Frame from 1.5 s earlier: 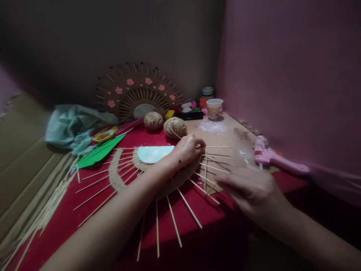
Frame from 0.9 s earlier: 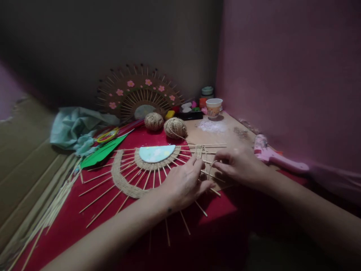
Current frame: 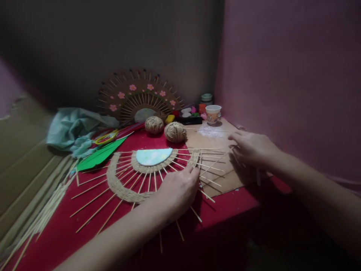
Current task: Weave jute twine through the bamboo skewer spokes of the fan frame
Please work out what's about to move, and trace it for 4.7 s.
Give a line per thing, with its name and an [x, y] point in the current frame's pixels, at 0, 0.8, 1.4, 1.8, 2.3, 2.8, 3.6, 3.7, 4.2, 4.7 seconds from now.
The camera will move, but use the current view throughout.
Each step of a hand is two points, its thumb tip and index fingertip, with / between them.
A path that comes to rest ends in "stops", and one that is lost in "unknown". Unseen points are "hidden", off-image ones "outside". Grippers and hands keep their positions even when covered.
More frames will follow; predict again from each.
bamboo skewer fan frame with pale blue center: [156, 173] [149, 172] [145, 176] [143, 177] [143, 176] [149, 174] [151, 176] stops
jute twine strand: [201, 158] [182, 137] [165, 132] [181, 101] [180, 144] [177, 158] [170, 166] [170, 168] [167, 176] [166, 188]
left hand: [193, 180]/[194, 182] [178, 179]/[174, 184] [173, 196]/[174, 195] [171, 200]/[174, 200] [165, 182]/[166, 188] [164, 180]/[160, 190] [164, 191]/[157, 199] [163, 193]/[159, 200] [162, 203]/[164, 206] [163, 215]/[166, 221]
right hand: [233, 145]/[230, 141] [187, 105]/[187, 109] [147, 73]/[151, 71] [178, 32]/[176, 6] [191, 127]/[184, 124] [190, 163]/[190, 166] [184, 178]/[183, 182] [186, 181]/[185, 185] [180, 186]/[179, 192] [175, 196]/[175, 197]

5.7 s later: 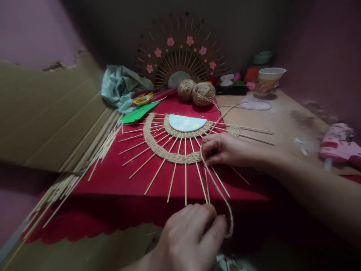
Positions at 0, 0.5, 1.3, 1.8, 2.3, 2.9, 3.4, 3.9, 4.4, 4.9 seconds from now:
bamboo skewer fan frame with pale blue center: [187, 142] [187, 141] [186, 141] [182, 143] [184, 143] [184, 144] [184, 144] [183, 144] [182, 145] [177, 144]
jute twine strand: [214, 183] [211, 180] [186, 158] [180, 160] [170, 172] [180, 179] [162, 165] [165, 156] [157, 153] [155, 152]
left hand: [219, 226]/[224, 222] [196, 225]/[207, 214] [165, 157]/[166, 162] [165, 158]/[164, 162] [163, 172]/[161, 179] [166, 219]/[176, 214] [146, 167]/[147, 173] [149, 152]/[152, 156] [150, 154]/[153, 157] [149, 154]/[153, 154]
right hand: [202, 164]/[205, 165] [203, 165]/[207, 165] [203, 163]/[202, 163] [195, 165]/[193, 169] [181, 168]/[179, 171] [183, 171]/[181, 176] [183, 170]/[177, 171] [182, 170]/[174, 167] [166, 159]/[164, 164] [161, 153]/[161, 154]

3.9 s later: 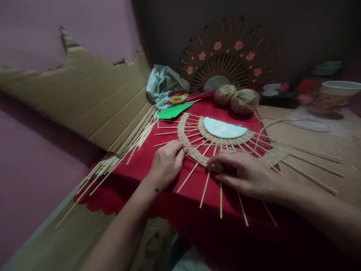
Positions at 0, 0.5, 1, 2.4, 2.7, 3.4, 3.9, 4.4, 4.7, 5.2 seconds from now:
bamboo skewer fan frame with pale blue center: [223, 149] [221, 150] [217, 148] [217, 144] [217, 142] [216, 141] [215, 145] stops
jute twine strand: [200, 157] [191, 152] [191, 151] [219, 156] [218, 155] [197, 148] [187, 147] [182, 154] [181, 158] [178, 159]
left hand: [185, 149]/[186, 154] [185, 151]/[186, 155] [184, 151]/[186, 152] [184, 148]/[186, 146] [184, 148]/[187, 147] [181, 146]/[185, 148] [174, 146]/[176, 150] [163, 168]/[160, 176] [157, 173]/[154, 183] [156, 170]/[154, 176]
right hand: [218, 176]/[209, 171] [200, 161]/[198, 165] [200, 154]/[198, 154] [257, 164]/[271, 129] [255, 172]/[264, 136] [205, 175]/[196, 164] [194, 161]/[198, 169] [195, 164]/[200, 174] [195, 165]/[201, 175] [192, 163]/[189, 164]

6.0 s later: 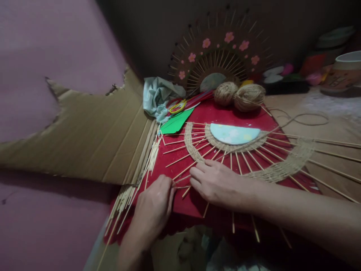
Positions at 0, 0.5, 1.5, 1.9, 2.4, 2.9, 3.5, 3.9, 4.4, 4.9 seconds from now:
bamboo skewer fan frame with pale blue center: [232, 157] [232, 157] [232, 158] [231, 155] [232, 153] [236, 157] [244, 155] [252, 159] [250, 160] [250, 161]
jute twine strand: [185, 177] [190, 166] [199, 149] [197, 146] [198, 151] [207, 159] [213, 158] [214, 159] [212, 164] [203, 166]
left hand: [171, 187]/[171, 193] [174, 161]/[177, 164] [176, 149]/[175, 153] [179, 157]/[181, 160] [185, 157]/[187, 159] [200, 166]/[202, 166] [200, 171]/[201, 174] [200, 168]/[201, 169] [198, 166]/[198, 168] [195, 171]/[195, 173]
right hand: [194, 184]/[197, 186] [201, 174]/[200, 180] [199, 181]/[192, 183] [206, 157]/[207, 158] [207, 126]/[214, 125] [205, 130]/[210, 132] [208, 135]/[212, 135] [233, 148]/[243, 160] [235, 178]/[235, 185] [215, 176]/[209, 180]

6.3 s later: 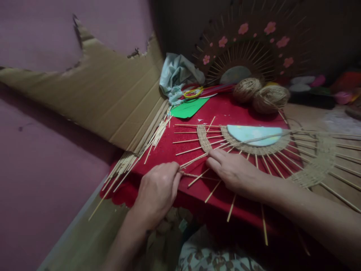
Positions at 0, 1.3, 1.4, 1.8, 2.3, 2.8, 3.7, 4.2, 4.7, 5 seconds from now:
jute twine strand: [196, 159] [203, 138] [201, 138] [191, 141] [186, 146] [194, 134] [204, 123] [202, 124] [197, 125] [186, 126]
left hand: [181, 172]/[179, 178] [184, 140]/[182, 143] [183, 143]/[181, 145] [176, 148]/[178, 150] [170, 152]/[174, 154] [186, 136]/[185, 140] [185, 122]/[186, 126] [182, 124]/[185, 125] [171, 129]/[174, 130] [171, 129]/[174, 132]
right hand: [214, 164]/[209, 169] [215, 164]/[205, 167] [215, 163]/[205, 165] [199, 151]/[196, 155] [197, 146]/[194, 152] [202, 141]/[199, 145] [203, 148]/[194, 141] [203, 149]/[191, 143] [199, 148]/[193, 149] [195, 135]/[193, 138]

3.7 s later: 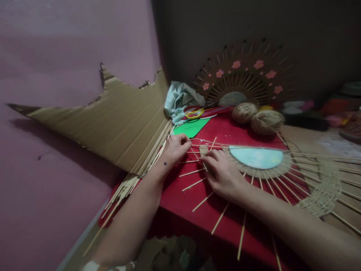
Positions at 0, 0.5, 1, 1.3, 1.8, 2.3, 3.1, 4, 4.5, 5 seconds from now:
bamboo skewer fan frame with pale blue center: [253, 181] [253, 182] [252, 183] [252, 183] [251, 182] [251, 182] [252, 182] [247, 179] [241, 174] [239, 172]
jute twine strand: [208, 145] [206, 145] [200, 146] [190, 146] [186, 146] [187, 146] [202, 140] [226, 131] [227, 136] [224, 135]
left hand: [189, 143]/[190, 146] [187, 145]/[189, 145] [176, 149]/[179, 150] [175, 149]/[178, 152] [173, 150]/[177, 152] [174, 148]/[177, 151] [202, 138]/[199, 138] [193, 138]/[194, 140] [198, 134]/[195, 138] [202, 132]/[198, 135]
right hand: [208, 169]/[199, 163] [208, 171]/[195, 164] [203, 170]/[198, 170] [199, 155]/[197, 158] [196, 151]/[194, 152] unknown

